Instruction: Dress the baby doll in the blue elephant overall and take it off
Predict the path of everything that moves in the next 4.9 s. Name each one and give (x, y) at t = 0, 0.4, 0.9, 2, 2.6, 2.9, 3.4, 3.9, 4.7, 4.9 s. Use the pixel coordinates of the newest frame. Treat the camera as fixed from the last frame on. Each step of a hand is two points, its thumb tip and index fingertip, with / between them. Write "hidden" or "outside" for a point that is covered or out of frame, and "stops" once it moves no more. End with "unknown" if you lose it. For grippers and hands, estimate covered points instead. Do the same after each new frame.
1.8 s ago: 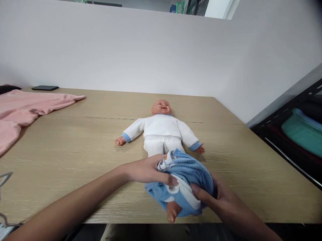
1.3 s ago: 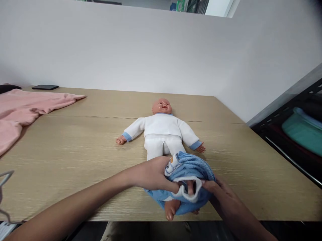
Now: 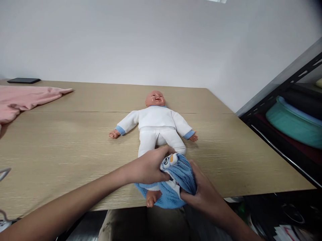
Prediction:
blue elephant overall: (177, 179) (177, 175) (174, 159) (166, 163) (163, 159) (161, 155) (161, 152) (160, 144) (159, 134) (159, 136)
left hand: (168, 179)/(178, 156) (168, 176)/(179, 150) (168, 162)/(175, 155) (147, 176)/(143, 166) (146, 162)/(142, 161) (143, 149)/(139, 149) (144, 142)/(141, 141) (150, 128)/(146, 130) (150, 118)/(149, 121) (143, 123)/(143, 127)
right hand: (181, 188)/(177, 170) (179, 184)/(179, 165) (182, 166)/(185, 162) (183, 146)/(180, 150) (173, 142)/(173, 144) (173, 138)/(174, 136) (172, 136)/(173, 134) (169, 127)/(171, 126) (170, 119)/(170, 120) (174, 126)/(174, 130)

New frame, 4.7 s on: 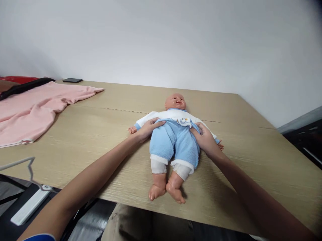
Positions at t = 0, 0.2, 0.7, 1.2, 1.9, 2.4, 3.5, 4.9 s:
blue elephant overall: (175, 139) (174, 142) (175, 142) (176, 147) (174, 144) (174, 142) (174, 144) (175, 146)
left hand: (167, 122)/(165, 124) (159, 127)/(158, 130) (159, 135)/(160, 133) (156, 137)/(158, 133) (160, 118)/(158, 123) (169, 118)/(165, 119) (152, 135)/(155, 134) (156, 122)/(159, 122)
right hand: (188, 126)/(188, 126) (191, 134)/(192, 138) (196, 140)/(191, 136) (197, 138)/(193, 133) (196, 123)/(197, 124) (190, 121)/(191, 122) (195, 144)/(194, 138) (200, 136)/(204, 140)

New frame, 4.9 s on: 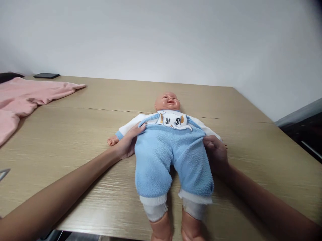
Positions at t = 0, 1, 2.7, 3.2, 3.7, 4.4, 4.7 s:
left hand: (147, 125)/(152, 124) (149, 132)/(148, 134) (138, 117)/(137, 120) unknown
right hand: (201, 138)/(204, 142) (177, 108)/(173, 107) (146, 117)/(146, 116) (152, 112)/(152, 112) (157, 111)/(159, 108) (165, 109)/(165, 106) (167, 109)/(170, 109)

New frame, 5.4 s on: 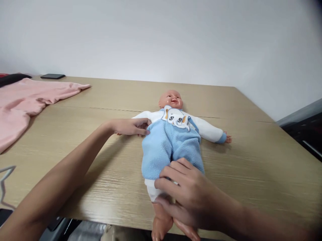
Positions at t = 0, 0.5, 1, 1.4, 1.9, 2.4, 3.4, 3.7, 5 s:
blue elephant overall: (172, 145) (172, 146) (172, 146) (171, 146) (173, 146) (173, 147) (173, 147) (168, 153) (171, 154)
left hand: (152, 135)/(150, 132) (149, 140)/(149, 132) (147, 131)/(149, 128) (156, 210)/(146, 169) (150, 217)/(146, 182) outside/(177, 192) (187, 170)/(184, 155) (193, 127)/(193, 121) (207, 118)/(198, 118)
right hand: (158, 195)/(160, 191) (167, 180)/(164, 183) (174, 187)/(169, 193) (167, 219)/(165, 188) (167, 215)/(164, 185) outside/(204, 179) (212, 146)/(213, 138) (208, 144)/(206, 124) (205, 123)/(202, 123)

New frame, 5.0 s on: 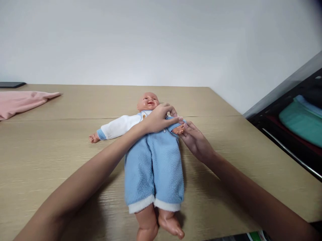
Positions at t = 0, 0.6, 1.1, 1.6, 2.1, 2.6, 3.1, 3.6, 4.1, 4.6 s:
left hand: (183, 119)/(176, 119) (172, 119)/(172, 118) (167, 114)/(169, 113) (163, 112)/(168, 111) (157, 113)/(162, 112) (133, 115)/(131, 111) (112, 136)/(108, 126) (102, 129)/(107, 125) (112, 134)/(107, 125) (167, 146)/(169, 129)

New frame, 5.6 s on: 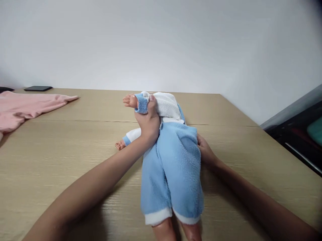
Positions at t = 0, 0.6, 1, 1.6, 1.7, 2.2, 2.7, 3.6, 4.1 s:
baby doll in white outfit: (170, 139) (150, 138) (146, 137) (141, 137) stops
blue elephant overall: (172, 165) (150, 169) (147, 166) (135, 166) (137, 167) (140, 165) stops
left hand: (153, 93)/(150, 102) (127, 118)/(124, 113) (121, 123)/(120, 113) (125, 125)/(120, 120) stops
right hand: (184, 141)/(183, 138) (179, 146)/(178, 143) (162, 149)/(164, 136) (160, 132)/(164, 129) (160, 131)/(160, 126) (161, 124)/(161, 127) (151, 125)/(154, 117) (139, 118)/(143, 119) (143, 115)/(148, 116)

